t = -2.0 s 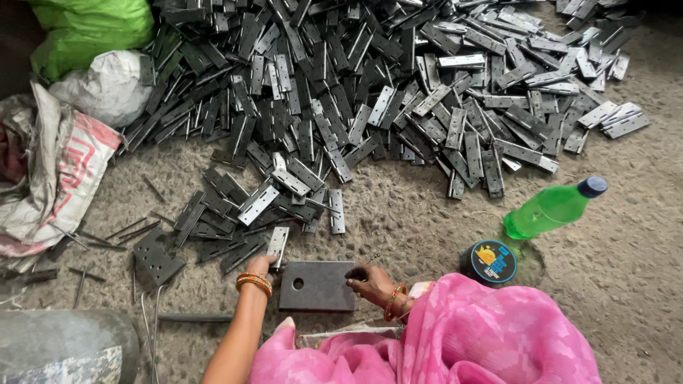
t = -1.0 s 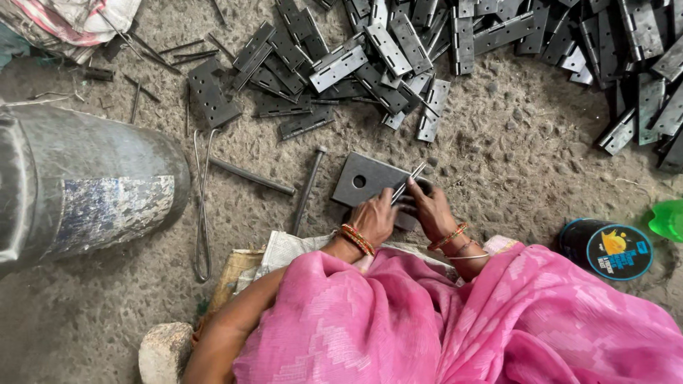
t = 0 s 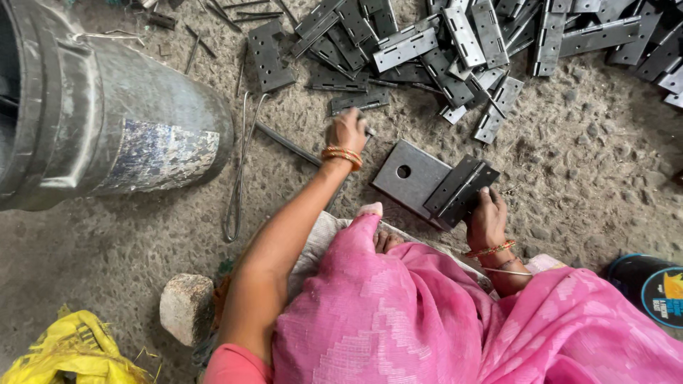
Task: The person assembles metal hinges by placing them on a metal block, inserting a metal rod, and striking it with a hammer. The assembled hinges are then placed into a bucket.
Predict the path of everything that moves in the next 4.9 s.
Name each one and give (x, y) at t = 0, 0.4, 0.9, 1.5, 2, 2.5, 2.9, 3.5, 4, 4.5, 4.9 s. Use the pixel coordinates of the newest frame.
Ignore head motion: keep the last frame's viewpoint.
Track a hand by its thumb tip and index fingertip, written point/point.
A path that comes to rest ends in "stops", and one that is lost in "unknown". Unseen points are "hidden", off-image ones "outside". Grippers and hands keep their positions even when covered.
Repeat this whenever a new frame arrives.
steel butt hinge: (462, 192) (461, 189) (454, 188) (456, 189) (453, 207) (453, 207) hidden hidden hidden hidden hidden
steel butt hinge: (361, 100) (361, 100) (379, 96) (416, 153) (476, 172) (459, 180) (455, 183) (453, 186) (454, 180) (462, 181) (458, 184)
steel butt hinge: (339, 79) (339, 79) (339, 79) (339, 79) (339, 79) (339, 79) (339, 79) (339, 79) (339, 79) (358, 109) (398, 64)
left hand: (364, 117)/(360, 117) (352, 122)/(344, 97) (367, 110)/(357, 103) (394, 175)/(389, 167) (449, 187)/(441, 181) (425, 178)/(424, 182) (428, 188)/(426, 185) (352, 119)/(347, 110) (331, 99)/(325, 70) (353, 130)/(344, 127) (380, 115)/(371, 101)
right hand: (484, 184)/(475, 183) (460, 195)/(468, 184) (466, 193)/(476, 183) (473, 181)/(484, 171) (465, 174)/(463, 168) (464, 184)/(459, 177) (469, 186)/(468, 174) (470, 187)/(480, 177) (475, 189)/(487, 176) (463, 190)/(481, 168) (461, 191)/(483, 165)

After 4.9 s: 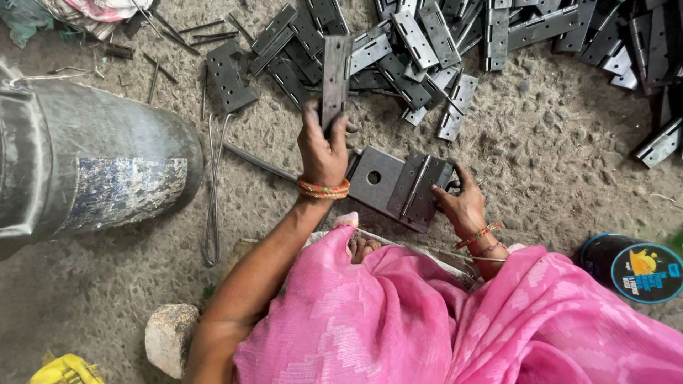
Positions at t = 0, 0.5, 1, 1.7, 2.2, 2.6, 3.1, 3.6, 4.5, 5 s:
steel butt hinge: (335, 80) (380, 161) (439, 172) (424, 170) (376, 146) (360, 121) (362, 128) (371, 141) (427, 187) (427, 177)
left hand: (342, 124)/(332, 111) (371, 182)/(363, 175) (419, 194)/(416, 185) (413, 185)/(407, 185) (370, 166)/(361, 151) (364, 145)/(353, 136) (363, 155)/(353, 143) (365, 163)/(357, 150) (413, 216)/(398, 187) (400, 196)/(399, 187)
right hand: (434, 190)/(454, 162) (443, 172)/(461, 152) (443, 165)/(430, 162) (445, 167)/(425, 168) (470, 160)/(456, 153) (474, 157)/(459, 152) (462, 160)/(448, 154) (455, 161)/(443, 155) (428, 180)/(430, 171) (425, 180)/(424, 172)

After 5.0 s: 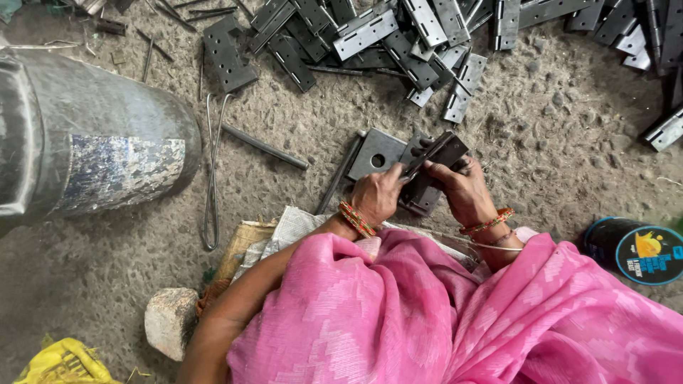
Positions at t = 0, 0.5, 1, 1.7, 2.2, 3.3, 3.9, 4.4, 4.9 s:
steel butt hinge: (419, 192) (424, 179) (427, 169) hidden hidden hidden hidden hidden hidden
steel butt hinge: (435, 158) (428, 173) (387, 140) (445, 169) (444, 167) (430, 152) (423, 142) (401, 155) (408, 161)
thick metal rod: (265, 147) (265, 147) (265, 147) (265, 147) (265, 147) (265, 147) (288, 134) outside (390, 165)
left hand: (404, 180)/(403, 170) (399, 183)/(410, 183) (376, 165)/(367, 167) (429, 191)/(424, 173) (429, 177)/(420, 159) (309, 135)/(283, 147) (310, 136)/(317, 142) (126, 169)/(131, 129) (364, 188)/(365, 179)
right hand: (430, 163)/(429, 155) (435, 178)/(429, 159) (467, 161)/(464, 162) (443, 172)/(464, 167) (436, 169)/(452, 149) (420, 160)/(418, 151) (415, 153)/(417, 138) (396, 164)/(400, 146) (397, 168)/(401, 147)

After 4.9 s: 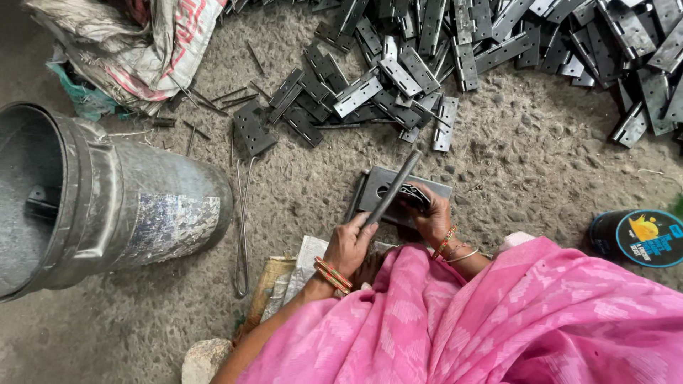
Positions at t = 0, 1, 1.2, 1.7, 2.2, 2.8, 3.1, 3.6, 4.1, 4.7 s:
steel butt hinge: (414, 197) (425, 172) (427, 171) (421, 175) (408, 183) (407, 184) (407, 186) (402, 189) (411, 188) (412, 190)
thick metal rod: (391, 192) (412, 169) (417, 173) (401, 181) (107, 191) (355, 123) (151, 253) (335, 97) (398, 185) (409, 179)
left hand: (376, 223)/(376, 216) (409, 197)/(406, 193) (414, 200)/(409, 196) (396, 209)/(394, 201) (226, 217)/(224, 177) (346, 170)/(353, 166) (274, 243)/(286, 209) (331, 164)/(340, 161) (385, 216)/(375, 216) (387, 209)/(375, 209)
right hand: (405, 205)/(405, 186) (416, 180)/(416, 167) (417, 179)/(417, 165) (409, 183)/(413, 167) (395, 189)/(400, 176) (395, 191)/(400, 176) (396, 193)/(401, 176) (396, 195)/(399, 179) stops

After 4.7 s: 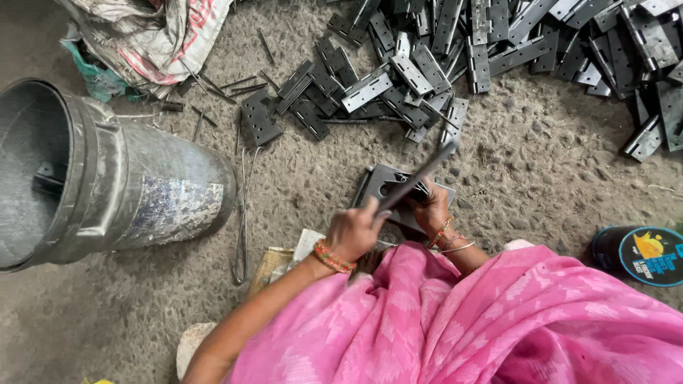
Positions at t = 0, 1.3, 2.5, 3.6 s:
steel butt hinge: (416, 191) (414, 185) (417, 186) (435, 135)
thick metal rod: (414, 179) (229, 93) (393, 172) (358, 190)
left hand: (389, 208)/(377, 207) (294, 184)/(308, 185) (377, 205)/(363, 220) (428, 178)/(419, 160)
right hand: (400, 196)/(404, 181) (403, 194)/(409, 178) (407, 194)/(410, 178) (426, 155)/(430, 145)

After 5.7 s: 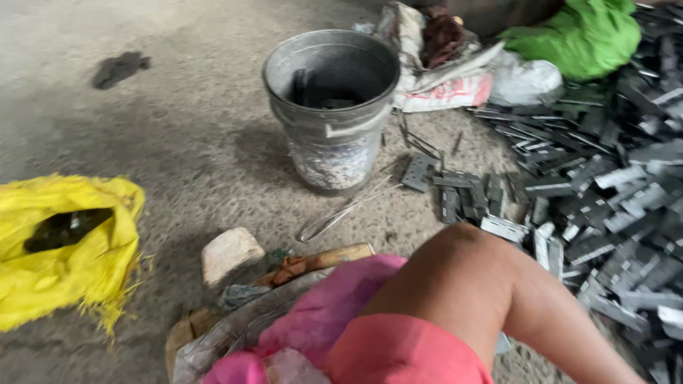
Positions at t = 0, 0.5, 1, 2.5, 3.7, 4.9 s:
shiny steel butt hinge: (504, 229) (504, 229) (504, 229) (465, 256) (501, 361) outside
left hand: outside/(644, 364) outside outside (451, 266)/(451, 259) (487, 354)/(472, 350) (453, 284)/(453, 278)

